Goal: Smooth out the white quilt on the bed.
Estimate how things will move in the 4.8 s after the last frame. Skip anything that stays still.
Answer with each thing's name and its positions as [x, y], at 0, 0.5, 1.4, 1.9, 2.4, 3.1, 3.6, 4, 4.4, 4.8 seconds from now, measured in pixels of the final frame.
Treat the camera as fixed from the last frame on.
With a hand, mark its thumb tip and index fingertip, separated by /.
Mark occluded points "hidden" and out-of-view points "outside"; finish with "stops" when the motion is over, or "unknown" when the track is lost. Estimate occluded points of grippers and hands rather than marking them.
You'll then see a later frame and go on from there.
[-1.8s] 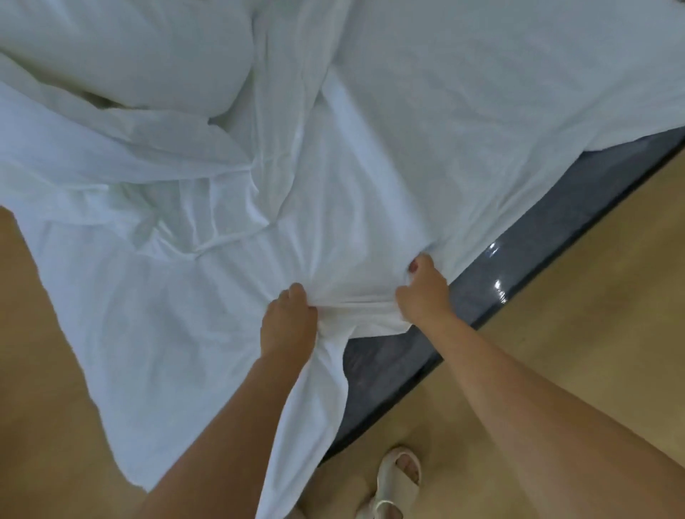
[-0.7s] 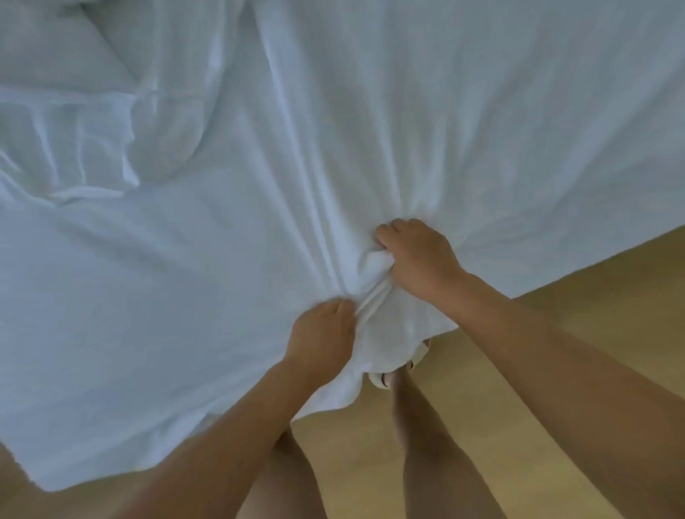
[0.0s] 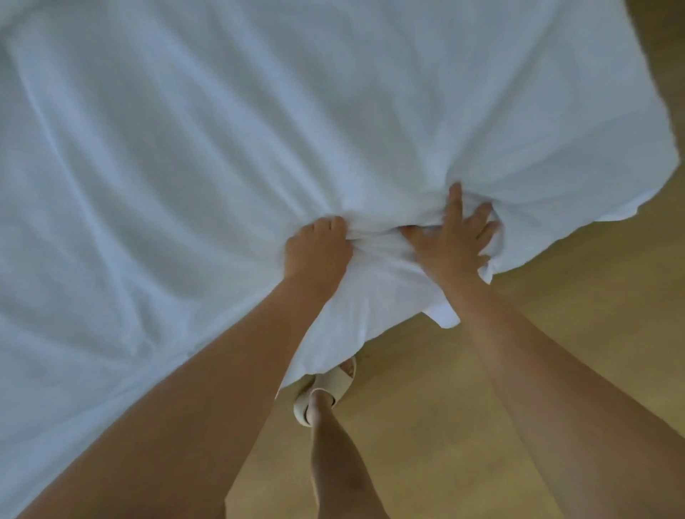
white quilt with duvet cover: [16, 13] [16, 13] [16, 13] outside outside [83, 59] [86, 88] [89, 91] outside outside
white bed sheet: [310, 150] [324, 154] [285, 258] stops
left hand: [340, 234]/[332, 223] [383, 292]/[359, 262] outside outside outside [170, 300]/[151, 325] [75, 270]/outside outside/[9, 241] outside outside
right hand: [395, 217]/[455, 181] [492, 235]/[507, 247] [51, 150]/[93, 136] outside outside [263, 149]/[273, 171] [335, 235]/[317, 231] [192, 279]/[198, 275] outside/[47, 358] [75, 280]/[109, 296]

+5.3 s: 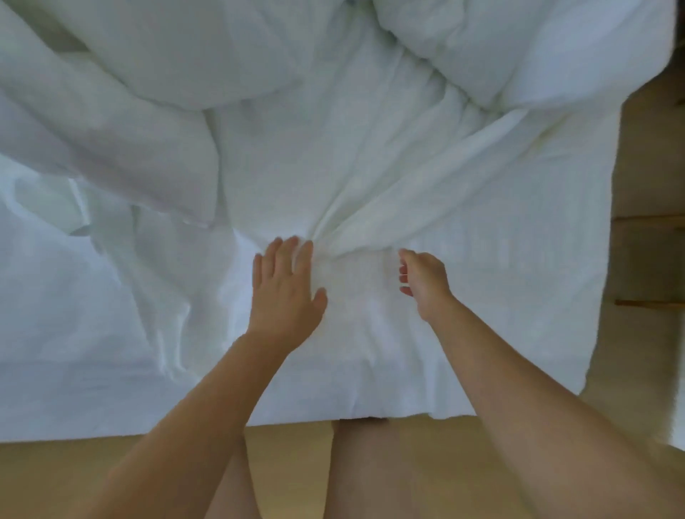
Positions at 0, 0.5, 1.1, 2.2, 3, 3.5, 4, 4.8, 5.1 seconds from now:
white quilt with duvet cover: [310, 118] [393, 146] [519, 210] [509, 272] [434, 236] [322, 181] [226, 206] [170, 165] [94, 151]
left hand: [318, 284]/[301, 235] [490, 252]/[487, 250] [503, 363]/[502, 353] [413, 342]/[408, 326] [291, 301]/[305, 264] [191, 261]/[178, 266] [148, 445]/[122, 456] outside outside
right hand: [399, 251]/[400, 264] [494, 168]/[505, 175] [558, 339]/[565, 339] [568, 385]/[576, 390] [432, 354]/[423, 342] [308, 274]/[300, 295] [189, 349]/[177, 352] outside outside

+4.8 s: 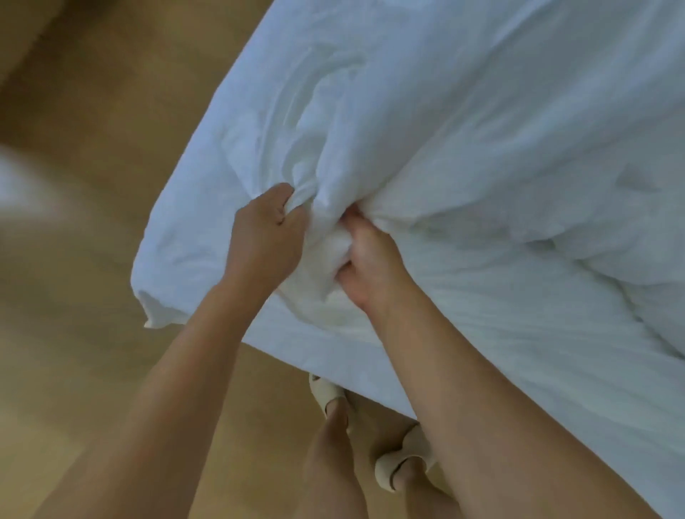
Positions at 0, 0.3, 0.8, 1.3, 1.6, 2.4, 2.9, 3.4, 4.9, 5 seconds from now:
white quilt with duvet cover: [482, 171] [457, 149] [546, 156] [547, 180] [599, 193] outside outside outside outside outside
left hand: [290, 202]/[278, 221] [198, 246]/[197, 245] [546, 169]/[513, 59] [575, 263]/[552, 240] [667, 235]/[613, 147] outside outside outside outside outside
right hand: [330, 203]/[318, 198] [205, 280]/[199, 281] [595, 142]/[614, 59] [538, 273]/[544, 269] outside outside outside outside outside outside

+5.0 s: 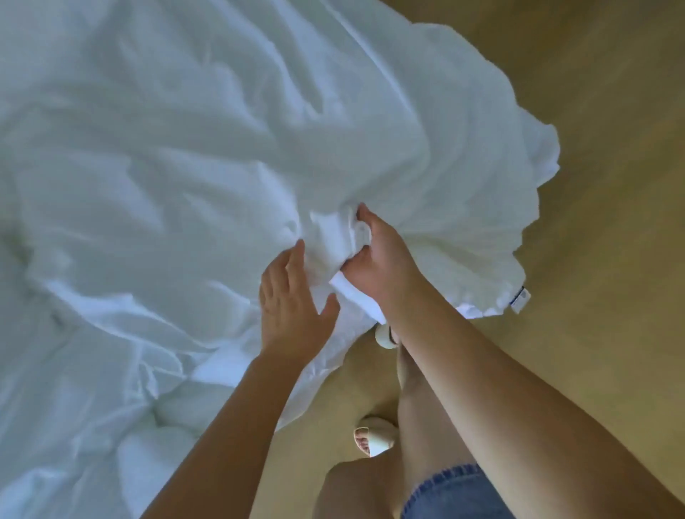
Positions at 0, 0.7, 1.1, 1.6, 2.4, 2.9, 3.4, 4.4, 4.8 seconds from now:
white quilt with duvet cover: [246, 182] [37, 230] outside outside outside outside outside outside outside
left hand: [334, 293]/[297, 246] [287, 376]/[240, 321] [258, 491]/[290, 443] outside outside outside outside outside outside
right hand: [355, 202]/[330, 202] [299, 278]/[244, 289] [188, 377]/[205, 366] outside outside outside outside outside outside

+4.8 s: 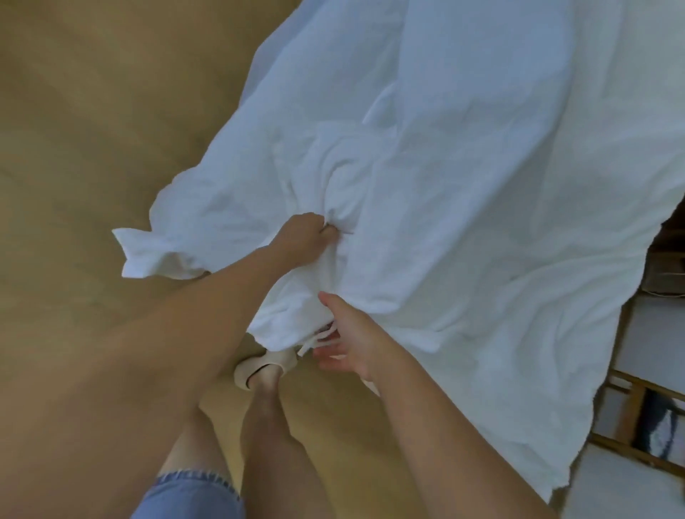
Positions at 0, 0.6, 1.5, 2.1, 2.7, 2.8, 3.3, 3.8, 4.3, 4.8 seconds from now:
white quilt with duvet cover: [471, 203] [402, 183] [392, 181] [378, 197] [369, 223] [363, 230] [388, 305] [407, 315] [405, 341] [404, 334]
left hand: [331, 223]/[320, 242] [238, 216]/[223, 200] [142, 232]/[113, 228] [181, 174]/[146, 214] [207, 309]/[151, 279] [233, 334]/[175, 305] [282, 371]/[294, 374] [281, 385]/[238, 369] [260, 382]/[241, 364] [241, 356]/[247, 367]
right hand: [314, 296]/[311, 321] [286, 228]/[295, 246] [278, 240]/[275, 266] [318, 232]/[317, 269] [266, 303]/[266, 316] [268, 305]/[265, 323] [325, 449]/[300, 397] [338, 366]/[352, 375] [343, 375]/[346, 390] [313, 397]/[337, 419]

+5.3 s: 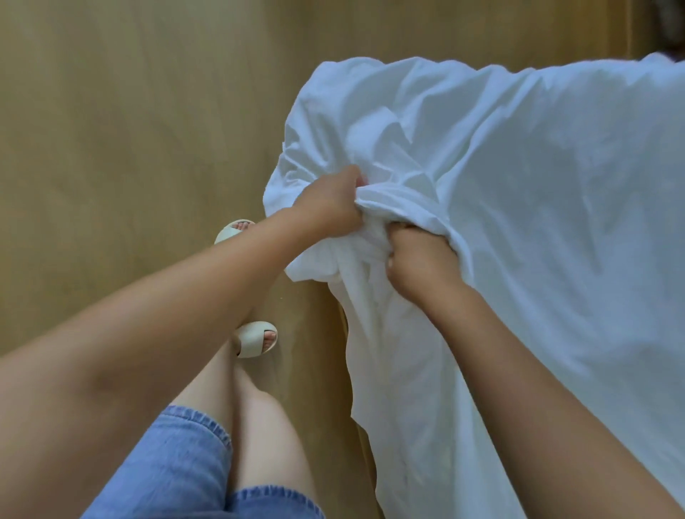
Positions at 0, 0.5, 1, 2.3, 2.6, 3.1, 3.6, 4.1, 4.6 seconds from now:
white quilt with duvet cover: [524, 257] [519, 259] [505, 247] [571, 194] outside outside outside outside outside
left hand: [358, 209]/[357, 191] [426, 275]/[428, 256] [382, 181]/[366, 204] [434, 120]/[420, 131] [525, 165]/[507, 173] [586, 172]/[527, 105] outside outside outside
right hand: [396, 244]/[388, 227] [429, 254]/[419, 252] [378, 247]/[375, 252] [456, 167]/[419, 170] [484, 174]/[477, 184] [605, 189]/[595, 186] outside outside outside

